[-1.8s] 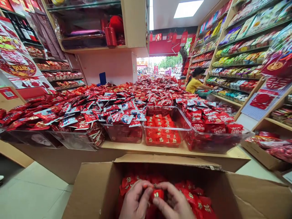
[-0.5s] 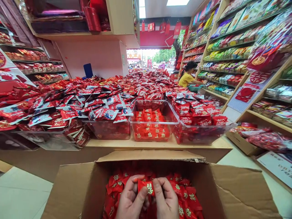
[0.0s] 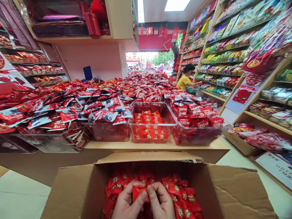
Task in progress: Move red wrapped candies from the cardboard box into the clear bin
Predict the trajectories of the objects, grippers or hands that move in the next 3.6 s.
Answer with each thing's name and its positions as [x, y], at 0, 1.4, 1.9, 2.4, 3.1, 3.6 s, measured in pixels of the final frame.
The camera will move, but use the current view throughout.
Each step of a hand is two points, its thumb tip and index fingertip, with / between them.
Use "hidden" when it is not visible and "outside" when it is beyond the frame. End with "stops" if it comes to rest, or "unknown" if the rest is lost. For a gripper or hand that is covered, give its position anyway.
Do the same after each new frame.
red wrapped candy with gold print: hidden hidden hidden hidden [146, 212] [150, 198]
right hand: [150, 185]/[149, 195] [165, 117]/[163, 118] unknown

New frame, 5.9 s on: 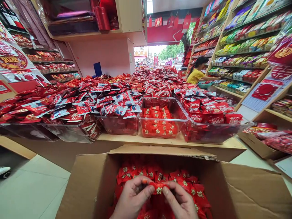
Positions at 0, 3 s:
left hand: [155, 188]/[154, 187] [153, 213]/[155, 208]
right hand: [165, 189]/[163, 186] [171, 159]/[167, 157]

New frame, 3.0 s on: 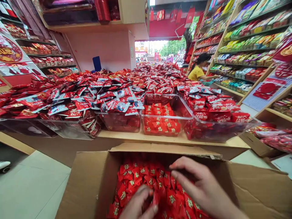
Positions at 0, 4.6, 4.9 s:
left hand: [155, 213]/[157, 208] outside outside
right hand: [176, 160]/[172, 157] [169, 135]/[167, 136] [174, 211]/[165, 193]

